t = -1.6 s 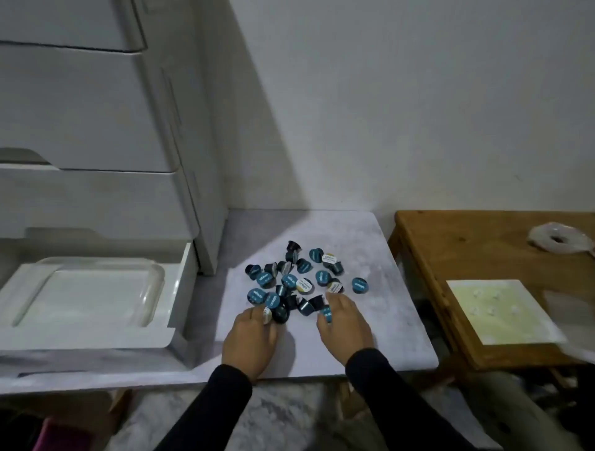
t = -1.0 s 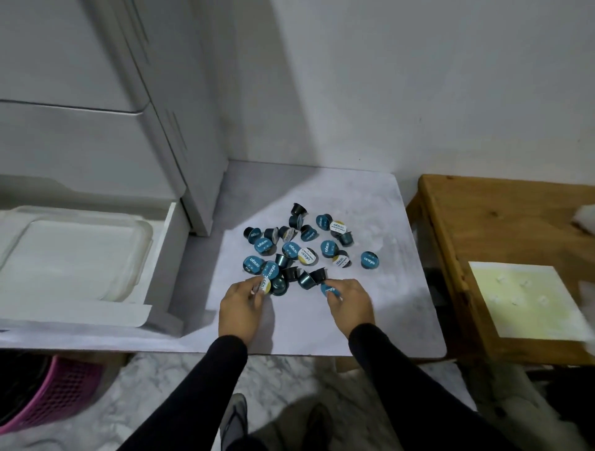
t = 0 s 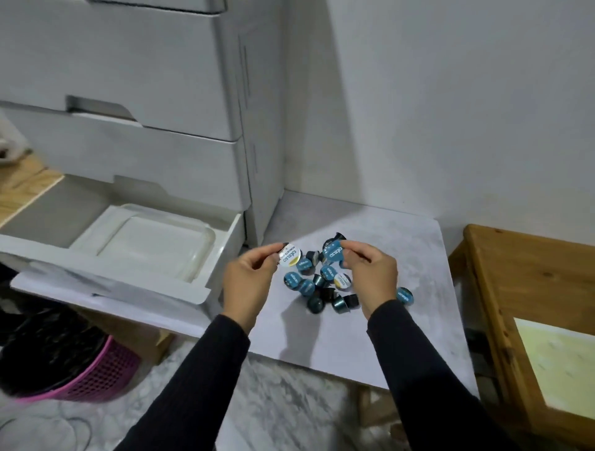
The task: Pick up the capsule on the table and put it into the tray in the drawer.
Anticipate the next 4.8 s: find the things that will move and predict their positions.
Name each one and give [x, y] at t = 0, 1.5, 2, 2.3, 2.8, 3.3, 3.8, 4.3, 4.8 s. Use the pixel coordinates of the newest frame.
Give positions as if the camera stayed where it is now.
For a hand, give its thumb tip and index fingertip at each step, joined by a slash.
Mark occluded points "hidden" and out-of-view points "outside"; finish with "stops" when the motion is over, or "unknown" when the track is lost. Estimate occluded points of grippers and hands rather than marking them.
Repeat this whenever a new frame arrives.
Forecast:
white-lidded coffee capsule: [289, 255] [97, 251] [97, 257] stops
blue-lidded coffee capsule: [334, 251] [109, 250] [111, 256] [113, 261] stops
left hand: [276, 255]/[284, 244] [91, 238]/[101, 241] [96, 241]/[102, 245] [94, 241]/[101, 246] [96, 232]/[104, 237] [86, 203]/[97, 188] [146, 226]/[152, 213] [286, 279]/[290, 264] [289, 281]/[295, 273]
right hand: [346, 252]/[339, 241] [117, 245]/[105, 243] [121, 253]/[109, 248] [121, 258]/[120, 254] [113, 246]/[121, 247] [91, 218]/[116, 214] [159, 231]/[180, 223] [306, 301]/[312, 291] [314, 311]/[313, 299]

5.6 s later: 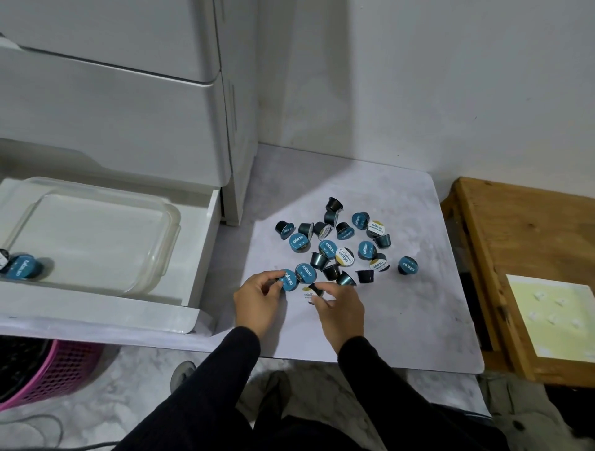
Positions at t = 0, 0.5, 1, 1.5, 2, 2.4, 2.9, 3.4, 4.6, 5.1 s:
blue-lidded coffee capsule: [288, 280] [304, 264] [167, 195] [47, 241] [49, 269] stops
white-lidded coffee capsule: [311, 293] [329, 263] [218, 202] [83, 247] [91, 271] [82, 274] [73, 273] stops
white-lidded coffee capsule: [345, 280] [345, 280] [345, 280] [345, 280] [345, 280] [345, 280] [345, 280] [345, 280] [342, 283] [339, 293]
left hand: [279, 282]/[286, 273] [289, 264]/[299, 252] [151, 185]/[162, 172] [36, 227]/[54, 228] [44, 253]/[56, 256] [47, 254]/[57, 255] [50, 226]/[63, 225] [57, 231]/[57, 205] [308, 279]/[312, 264] [299, 279]/[313, 276]
right hand: [314, 296]/[315, 284] [344, 265]/[338, 255] [236, 198]/[222, 187] [95, 235]/[79, 234] [99, 259]/[98, 255] [97, 264]/[93, 259] [78, 231]/[88, 230] [88, 226]/[110, 215] [341, 296]/[340, 286] [350, 290]/[342, 290]

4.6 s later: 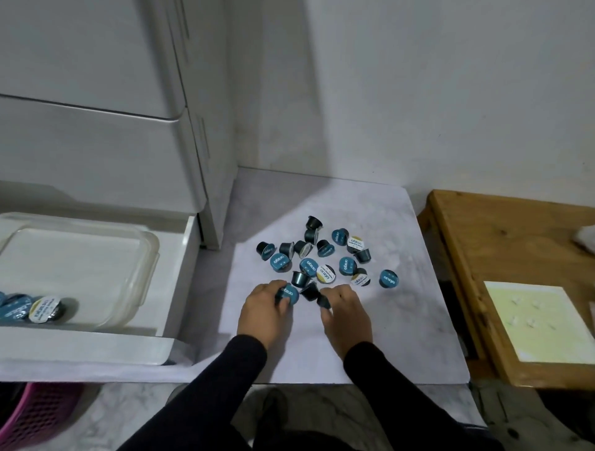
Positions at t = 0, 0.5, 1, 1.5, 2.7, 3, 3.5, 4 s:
blue-lidded coffee capsule: [288, 294] [293, 300] [270, 250] [61, 272] [76, 312] stops
white-lidded coffee capsule: [324, 301] [321, 311] [301, 241] [105, 262] [103, 313] stops
left hand: [288, 299]/[292, 284] [278, 300]/[292, 296] [254, 242]/[265, 236] [48, 259]/[56, 259] [65, 302]/[76, 292] [71, 277]/[87, 268] [95, 265]/[94, 238] [275, 286]/[274, 261]
right hand: [323, 315]/[322, 304] [332, 307]/[324, 308] [313, 238]/[304, 230] [111, 248]/[94, 250] [97, 294]/[92, 289] [78, 276]/[95, 259] [105, 259]/[121, 244] [287, 278]/[290, 269]

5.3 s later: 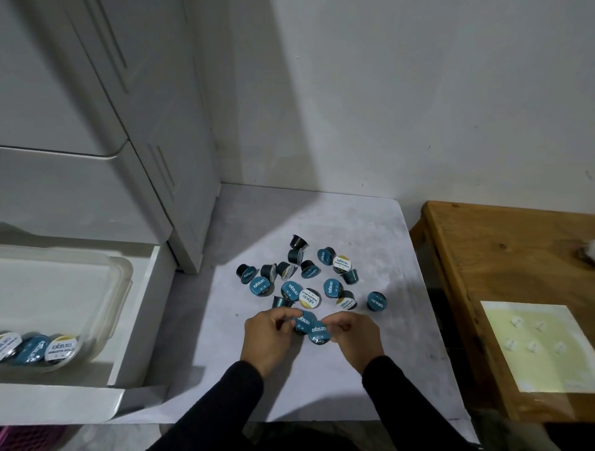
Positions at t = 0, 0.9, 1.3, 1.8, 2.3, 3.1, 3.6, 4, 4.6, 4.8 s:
blue-lidded coffee capsule: [305, 323] outside outside outside outside stops
blue-lidded coffee capsule: [319, 333] [28, 274] outside outside outside outside outside stops
left hand: [290, 319]/[302, 311] outside outside outside outside outside [77, 327]/[72, 286] [228, 316]/[230, 288] [255, 290]/[258, 278] [255, 289]/[261, 281]
right hand: [330, 328]/[317, 327] [54, 262]/[16, 258] outside outside outside outside [98, 298]/[133, 275] [271, 314]/[275, 299] [281, 324]/[272, 311] [275, 318]/[273, 316]

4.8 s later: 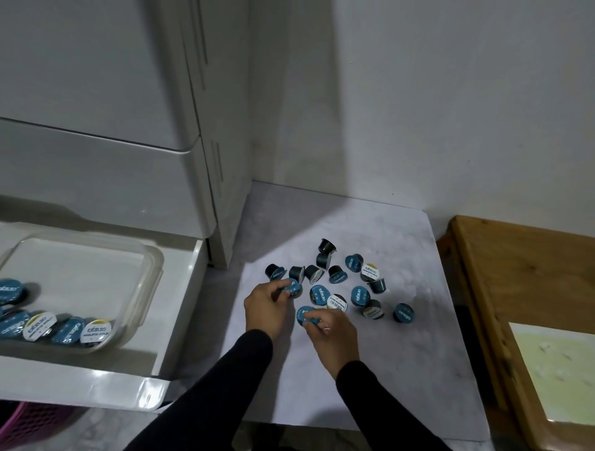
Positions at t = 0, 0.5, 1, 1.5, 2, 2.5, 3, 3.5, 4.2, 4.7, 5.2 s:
blue-lidded coffee capsule: [292, 288] [301, 281] [180, 246] [29, 269] [37, 291] [28, 296] stops
blue-lidded coffee capsule: [307, 316] [320, 291] [227, 257] [57, 278] [74, 294] [56, 301] stops
white-lidded coffee capsule: [297, 273] [297, 273] [297, 273] [297, 273] [297, 273] [297, 273] [297, 273] [297, 273] [297, 273] [294, 273] [292, 254]
left hand: [285, 290]/[292, 283] [286, 281]/[298, 274] [159, 240]/[171, 230] [13, 255]/[29, 255] [33, 274]/[40, 282] [28, 281]/[27, 284] [26, 261]/[48, 254] [41, 259]/[45, 225] [272, 277]/[272, 256] [272, 274]/[275, 265] [271, 258]/[271, 246]
right hand: [304, 321]/[301, 319] [333, 296]/[328, 290] [241, 252]/[229, 245] [66, 269]/[41, 271] [84, 285]/[61, 283] [71, 295]/[57, 290] [49, 271]/[68, 258] [79, 279]/[100, 260] [306, 276]/[296, 266] [298, 270]/[288, 269] [303, 249]/[295, 246]

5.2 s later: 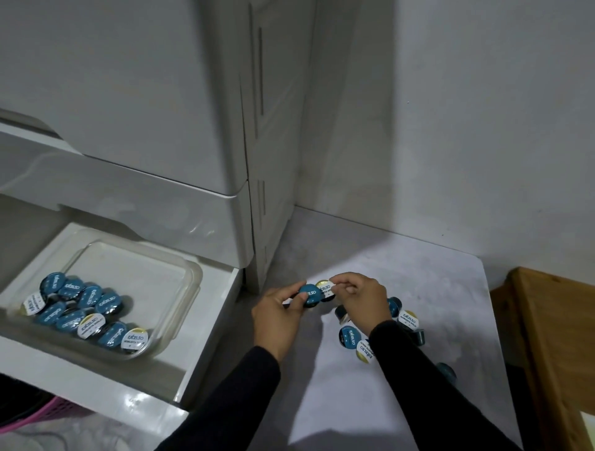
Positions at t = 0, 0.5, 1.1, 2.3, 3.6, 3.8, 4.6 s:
blue-lidded coffee capsule: [310, 296] [229, 317] [124, 289] [132, 310] stops
white-lidded coffee capsule: [325, 290] [282, 294] [131, 303] [148, 316] [150, 320] stops
blue-lidded coffee capsule: [350, 337] [350, 337] [350, 337] [350, 337] [350, 337] [351, 338] [341, 327]
white-lidded coffee capsule: [365, 352] [365, 352] [365, 352] [365, 352] [365, 352] [367, 352] [368, 335]
left hand: [303, 293]/[305, 280] [211, 316]/[216, 296] [113, 279]/[124, 277] [129, 288]/[139, 286] [333, 371]/[338, 337] [350, 353]/[353, 331] [329, 335]/[341, 327]
right hand: [338, 287]/[329, 283] [297, 295]/[290, 287] [145, 294]/[125, 294] [145, 295]/[153, 288] [352, 384]/[364, 363] [368, 369]/[369, 348] [379, 342]/[376, 331]

